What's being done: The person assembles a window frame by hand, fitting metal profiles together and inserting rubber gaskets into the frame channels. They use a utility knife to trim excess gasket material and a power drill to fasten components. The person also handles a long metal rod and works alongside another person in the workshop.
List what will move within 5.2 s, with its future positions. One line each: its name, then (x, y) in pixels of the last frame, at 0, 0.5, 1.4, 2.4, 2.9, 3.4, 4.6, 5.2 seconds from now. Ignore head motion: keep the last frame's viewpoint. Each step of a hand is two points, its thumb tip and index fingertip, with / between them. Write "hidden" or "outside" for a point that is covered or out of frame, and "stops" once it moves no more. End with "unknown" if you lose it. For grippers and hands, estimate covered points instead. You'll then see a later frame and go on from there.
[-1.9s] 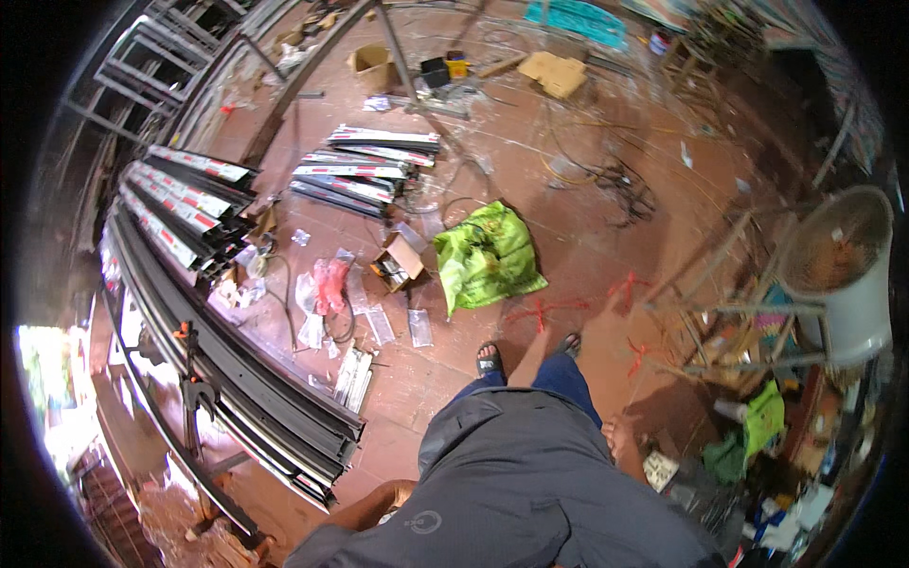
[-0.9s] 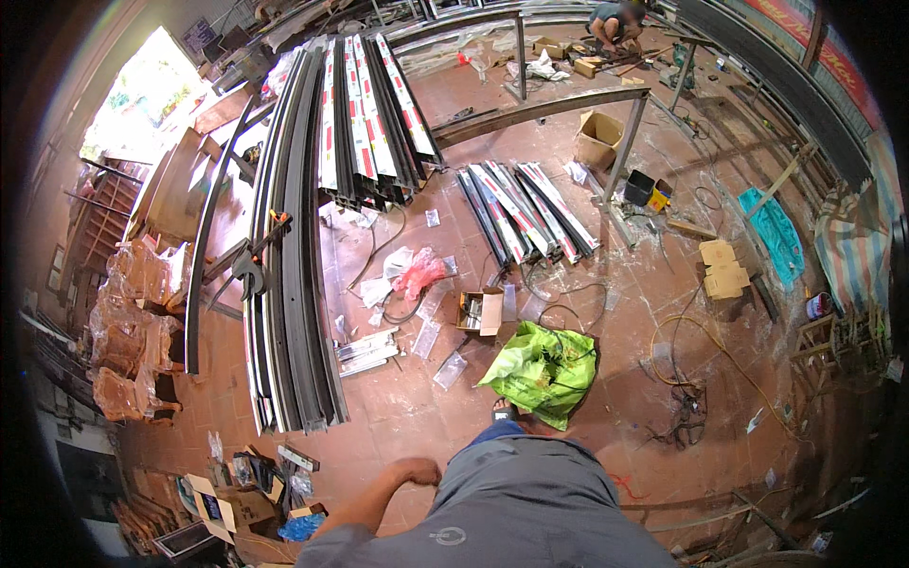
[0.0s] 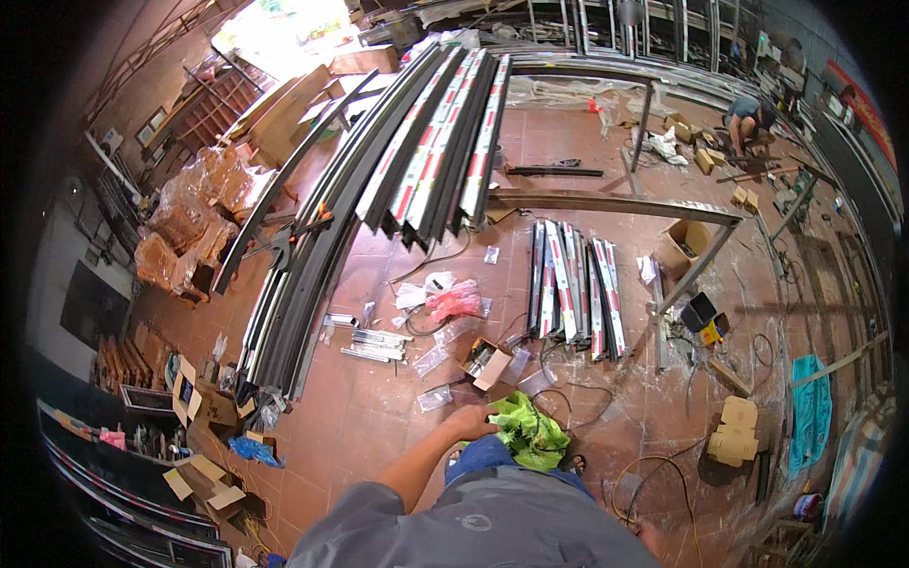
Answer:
long black metal profile with white label film: (487, 139) (487, 139) (552, 161) (676, 176) (649, 129) (643, 112) (651, 102) (675, 97)
long black metal profile with white label film: (406, 135) (406, 135) (406, 135) (406, 135) (406, 135) (413, 115) (481, 113) (587, 133)
left hand: (498, 428)/(496, 411) (526, 303)/(514, 289) (571, 218)/(546, 210) (682, 221)/(666, 213) (474, 199)/(453, 188) (381, 205)/(351, 207) (504, 239)/(484, 242) (566, 321)/(535, 306)
right hand: (638, 513)/(633, 515) (677, 462)/(674, 466) (699, 351)/(698, 360) (687, 219)/(695, 218) (683, 227)/(692, 216) (685, 228)/(698, 221) (680, 223)/(695, 217) (598, 155)/(585, 162)

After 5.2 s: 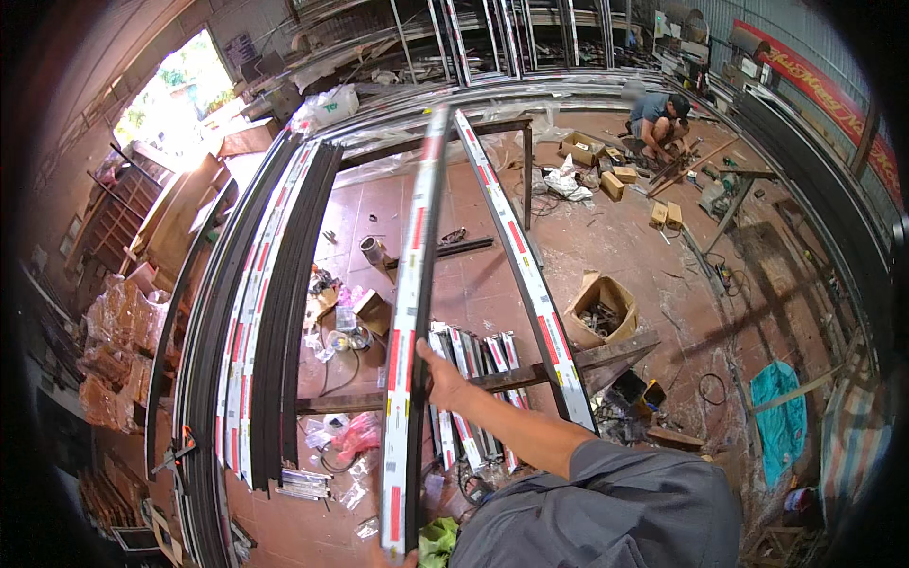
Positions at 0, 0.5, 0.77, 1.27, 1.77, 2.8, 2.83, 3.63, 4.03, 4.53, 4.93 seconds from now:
long black metal profile with white label film: (518, 248) (518, 248) (518, 248) (518, 248) (518, 248) (518, 248) (518, 248) (538, 308) (548, 316) (557, 298) (556, 270)
long black metal profile with white label film: (412, 298) (530, 355) (547, 363) (530, 334) (557, 284) (484, 249) (475, 246) (411, 326) (404, 326) (396, 310) (386, 288)
left hand: (415, 548)/(383, 533) (271, 467)/(266, 454) (450, 393)/(487, 366) (464, 292)/(476, 292) (518, 249)/(521, 250) (492, 287)/(488, 289) (502, 309)/(490, 305) (436, 424)/(401, 410) (427, 412)/(394, 405) (420, 442)/(385, 430) (406, 440)/(368, 423)
right hand: (428, 338)/(411, 351) (674, 275)/(654, 271) (696, 347)/(676, 344) (792, 463)/(784, 451) (784, 464)/(776, 444) (556, 420)/(566, 395) (544, 419)/(553, 394) (565, 412)/(588, 369) (562, 393)/(590, 357) (579, 413)/(603, 377) (586, 413)/(607, 376)

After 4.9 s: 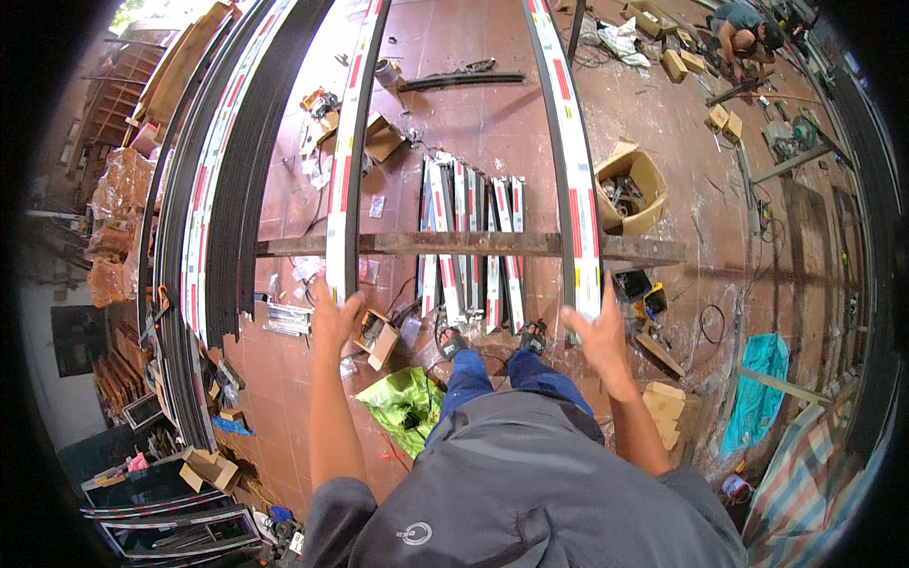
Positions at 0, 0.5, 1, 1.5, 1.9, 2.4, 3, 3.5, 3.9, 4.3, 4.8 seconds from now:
long black metal profile with white label film: (565, 114) (576, 111) (610, 141) stops
long black metal profile with white label film: (354, 114) (334, 135) (338, 102) stops
short black metal profile with white label film: (442, 227) (442, 227) (442, 227) (442, 227) (403, 210) (423, 231) (335, 460) (243, 506) (145, 394) (385, 414) (358, 537)
left hand: (359, 295)/(321, 272) (337, 267)/(308, 254) (394, 228)/(383, 216) (390, 242)/(382, 232) (404, 251)/(388, 230) (399, 237)/(391, 237) (435, 409)/(454, 400) (323, 504)/(304, 435) (233, 543)/(169, 506) (329, 451)/(276, 467) (356, 418)/(356, 393)
right hand: (568, 311)/(607, 270) (581, 282)/(612, 246) (603, 338)/(600, 344) (460, 316)/(482, 301) (454, 302)/(478, 281) (507, 346)/(525, 317) (569, 470)/(557, 433) (474, 465)/(427, 444) (323, 502)/(269, 464) (664, 567)/(638, 531) (596, 377)/(585, 353)

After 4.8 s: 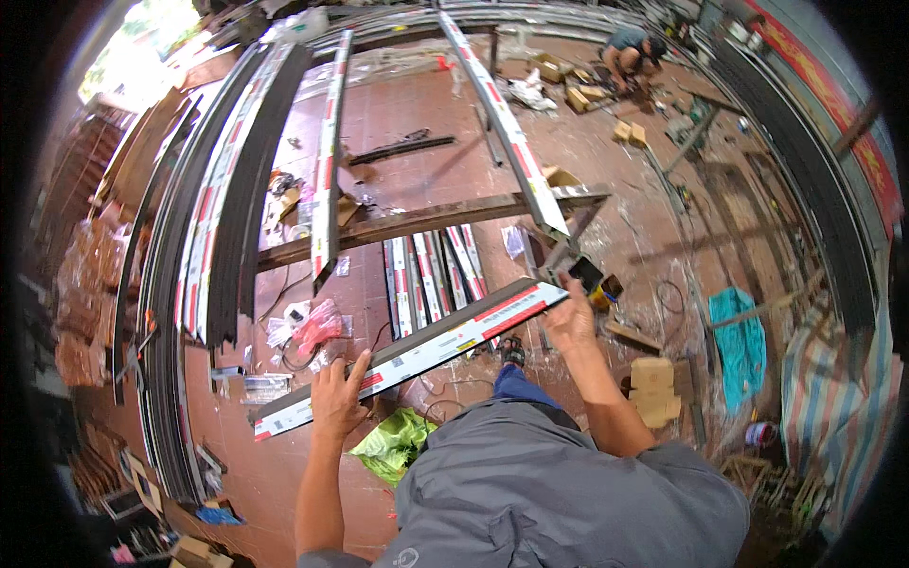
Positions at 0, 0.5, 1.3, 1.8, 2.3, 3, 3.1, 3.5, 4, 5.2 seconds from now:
long black metal profile with white label film: (497, 114) (497, 114) (497, 114) (497, 114) (497, 114) (497, 114) (497, 114) (549, 140) (553, 137) (545, 118)
short black metal profile with white label film: (419, 352) (505, 234) (587, 166) (586, 174) (584, 193) (576, 214) (578, 214) (576, 222) (576, 222) (567, 145)
left hand: (366, 396)/(368, 351) (380, 352)/(394, 295) (422, 320)/(440, 268) (423, 323)/(440, 271) (429, 325)/(439, 269) (417, 318)/(431, 265) (417, 317)/(431, 264) (424, 318)/(436, 264) (417, 322)/(427, 267) (423, 314)/(431, 272)
right hand: (575, 280)/(560, 273) (565, 260)/(563, 256) (610, 250)/(603, 248) (607, 249)/(596, 247) (606, 248)/(597, 244) (614, 242)/(599, 235) (618, 240)/(600, 230) (603, 233)/(592, 232) (599, 240)/(593, 238) (605, 243)/(590, 237)

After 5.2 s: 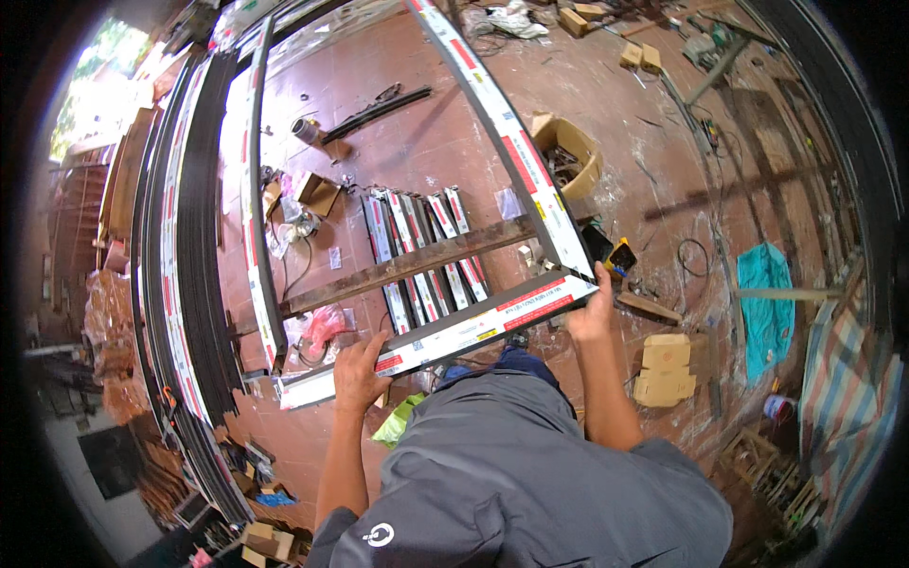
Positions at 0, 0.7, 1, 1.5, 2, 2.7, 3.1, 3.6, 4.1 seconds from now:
long black metal profile with white label film: (497, 114) (486, 59) (475, 38) (362, 75) stops
long black metal profile with white label film: (254, 187) (254, 187) (254, 187) (254, 187) (272, 210) stops
short black metal profile with white label film: (447, 334) (418, 338) (413, 343) (348, 364) (342, 364) (334, 367) stops
left hand: (386, 375)/(384, 334) (289, 401)/(305, 387) (295, 390)/(301, 382) (299, 373)/(299, 370) (301, 363)/(302, 360) (292, 361)/(294, 358) (289, 360)/(292, 360) (288, 353)/(292, 355) (289, 352)/(293, 353)
right hand: (600, 265)/(581, 257) (626, 242)/(607, 237) (661, 224)/(643, 229) (300, 250)/(306, 212) (271, 295)/(261, 249) stops

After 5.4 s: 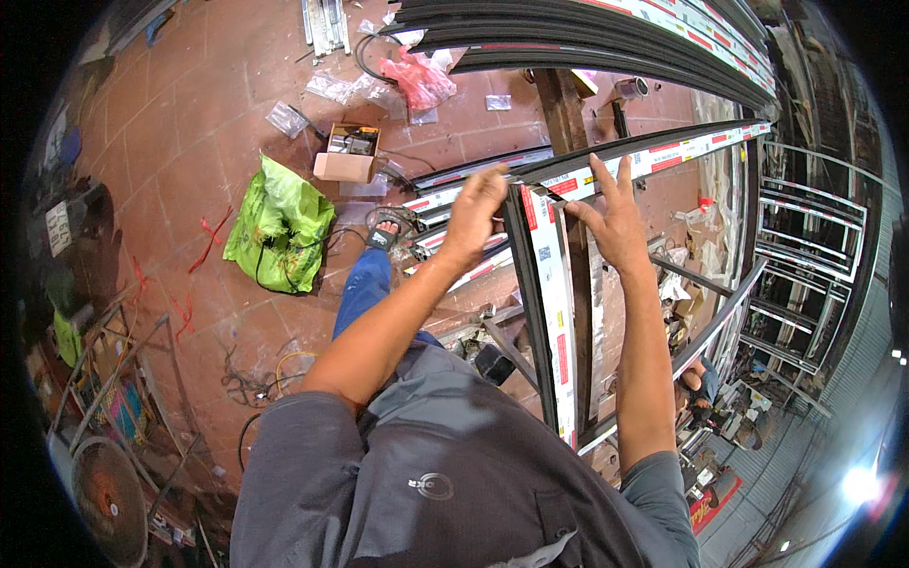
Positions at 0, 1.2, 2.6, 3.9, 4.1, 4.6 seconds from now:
long black metal profile with white label film: (714, 324) (714, 324) (714, 324) (659, 385) (653, 390) (660, 333)
long black metal profile with white label film: (656, 151) (645, 165) (636, 177) (739, 282) stops
short black metal profile with white label film: (548, 310) (551, 302) (560, 281) (563, 378) (581, 411) (585, 433)
left hand: (506, 179)/(508, 172) (549, 194)/(517, 173) (492, 135)/(526, 150) (672, 340)/(671, 320) (669, 365)/(669, 335) (682, 344)/(676, 338)
right hand: (571, 206)/(597, 156) (665, 136)/(653, 141) (658, 147)/(650, 152) (549, 448)/(551, 425) (564, 440)/(560, 420) (576, 438)/(565, 419)

